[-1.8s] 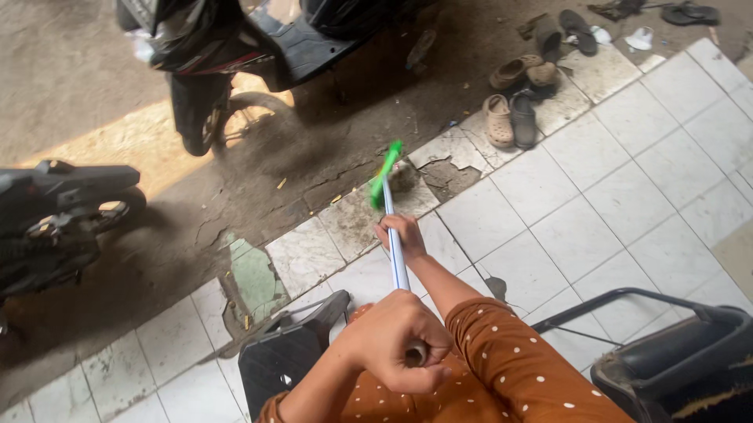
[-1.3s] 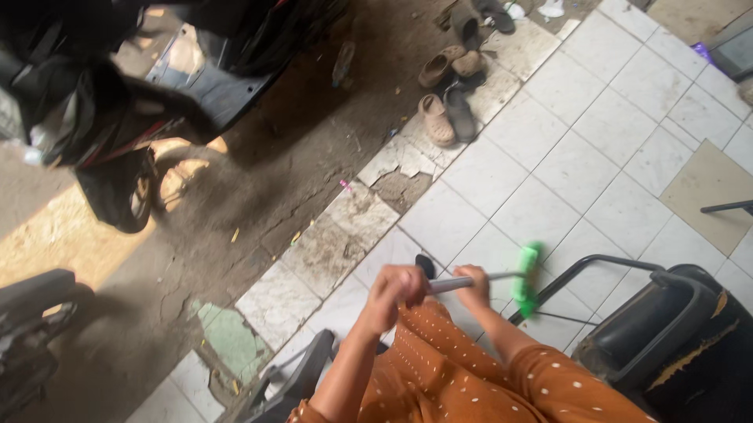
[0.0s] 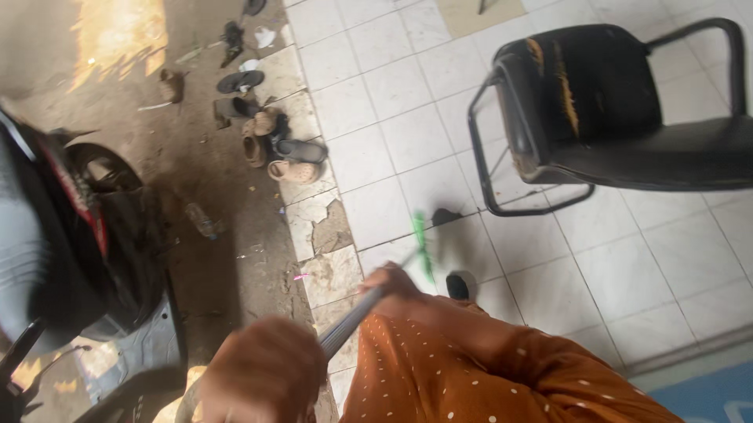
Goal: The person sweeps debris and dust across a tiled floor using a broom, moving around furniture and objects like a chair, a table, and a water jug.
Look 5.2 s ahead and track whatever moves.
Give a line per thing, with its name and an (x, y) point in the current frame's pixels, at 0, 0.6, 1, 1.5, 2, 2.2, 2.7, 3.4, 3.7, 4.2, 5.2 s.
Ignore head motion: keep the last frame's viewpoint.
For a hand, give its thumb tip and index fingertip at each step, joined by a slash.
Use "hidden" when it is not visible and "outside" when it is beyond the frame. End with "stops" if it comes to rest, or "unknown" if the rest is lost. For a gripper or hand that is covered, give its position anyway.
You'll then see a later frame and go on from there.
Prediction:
broom with green head: (376, 291) (446, 246) (532, 218) (426, 183) (455, 93) (434, 83) (430, 111) (349, 160) (299, 130) (357, 94) outside
black armchair with torn seat: (600, 123) (600, 123) (600, 123) (600, 123) (600, 123) (608, 122) (567, 194) (520, 286) (498, 273) stops
left hand: (325, 387)/(299, 393) (557, 323)/(511, 319) (535, 224)/(506, 250) (477, 147)/(474, 141) (474, 80)/(476, 86) (454, 68)/(456, 77) (450, 100)/(453, 97) (371, 142)/(371, 146) (301, 98)/(293, 110) (298, 54)/(308, 63) outside
right hand: (367, 289)/(374, 292) (411, 251)/(421, 258) (483, 229)/(491, 233) (406, 183)/(415, 164) (490, 138)/(520, 116) (504, 149)/(520, 143) (497, 238)/(504, 230) (426, 319)/(449, 303) (329, 183)/(347, 160) (363, 110)/(370, 119) (473, 23)/(475, 32)

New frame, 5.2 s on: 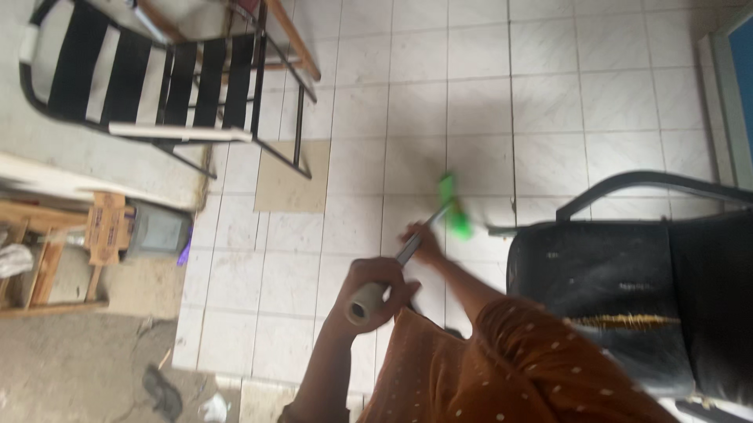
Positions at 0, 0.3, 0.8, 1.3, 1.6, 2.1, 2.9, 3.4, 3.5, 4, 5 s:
broom with green head: (414, 242) (380, 193) (519, 129) (479, 43) (444, 128) (345, 224) (334, 263) (328, 223) (298, 217) (457, 83) outside
left hand: (415, 292)/(399, 300) (396, 234)/(379, 223) (507, 71)/(487, 73) outside (406, 112)/(394, 107) (222, 253)/(230, 237) (262, 273)/(258, 272) (267, 248)/(248, 252) (267, 229)/(245, 231) (395, 59)/(380, 59) outside
right hand: (395, 239)/(404, 241) (369, 209)/(372, 211) (484, 163)/(493, 162) (448, 104)/(448, 100) (428, 159)/(429, 158) (341, 239)/(343, 236) (341, 279)/(342, 271) (339, 228)/(344, 228) (308, 230)/(312, 229) (447, 124)/(454, 120) outside

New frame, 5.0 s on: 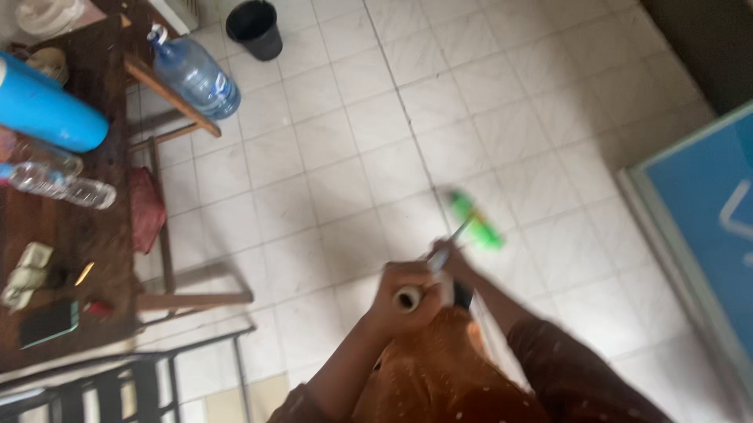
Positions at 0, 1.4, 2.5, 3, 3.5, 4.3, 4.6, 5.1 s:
broom with green head: (441, 254) (374, 4) outside outside outside outside outside outside
left hand: (438, 292)/(417, 306) outside outside outside outside outside outside outside
right hand: (443, 256)/(449, 250) (373, 56)/(377, 60) (314, 0)/(323, 1) (264, 16)/(267, 18) outside outside outside outside

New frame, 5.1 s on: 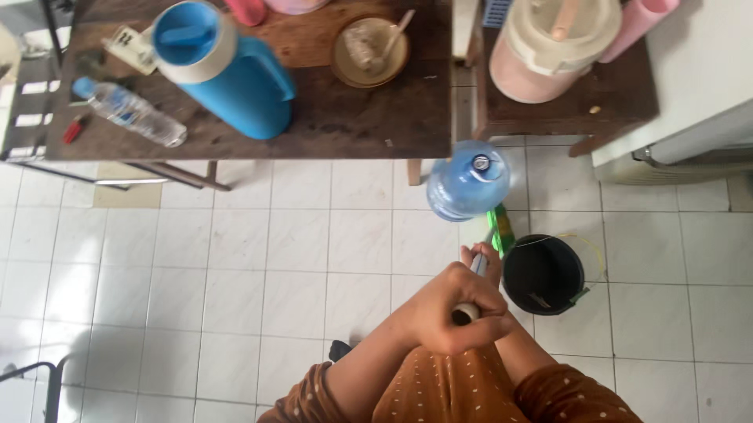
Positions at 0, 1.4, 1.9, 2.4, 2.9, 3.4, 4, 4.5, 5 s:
broom with green head: (480, 261) (128, 214) (19, 286) (22, 319) outside outside outside outside outside
left hand: (498, 329)/(463, 336) (66, 280)/(70, 290) outside outside outside outside outside outside outside
right hand: (458, 257)/(468, 257) (172, 216)/(179, 215) (95, 289)/(108, 285) (111, 305)/(116, 302) outside outside outside outside outside

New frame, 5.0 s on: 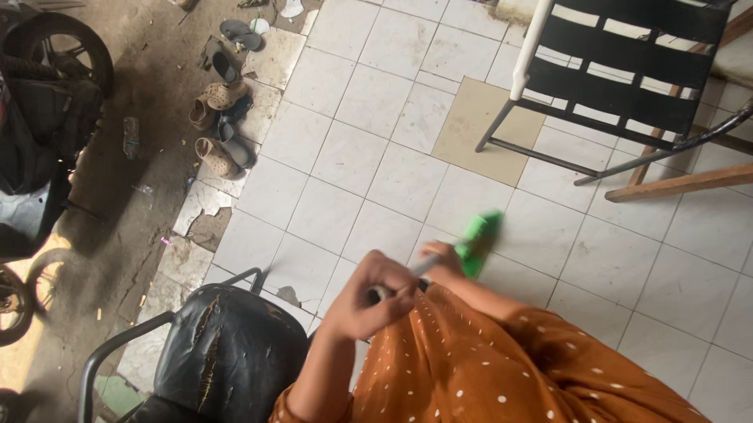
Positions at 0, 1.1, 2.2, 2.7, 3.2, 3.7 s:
broom with green head: (431, 261) (454, 92) outside outside outside outside
left hand: (398, 303)/(378, 309) (360, 42)/(370, 55) outside outside outside outside
right hand: (423, 262)/(427, 260) (455, 121)/(459, 116) (316, 12)/(318, 12) (454, 16)/(457, 18) outside outside

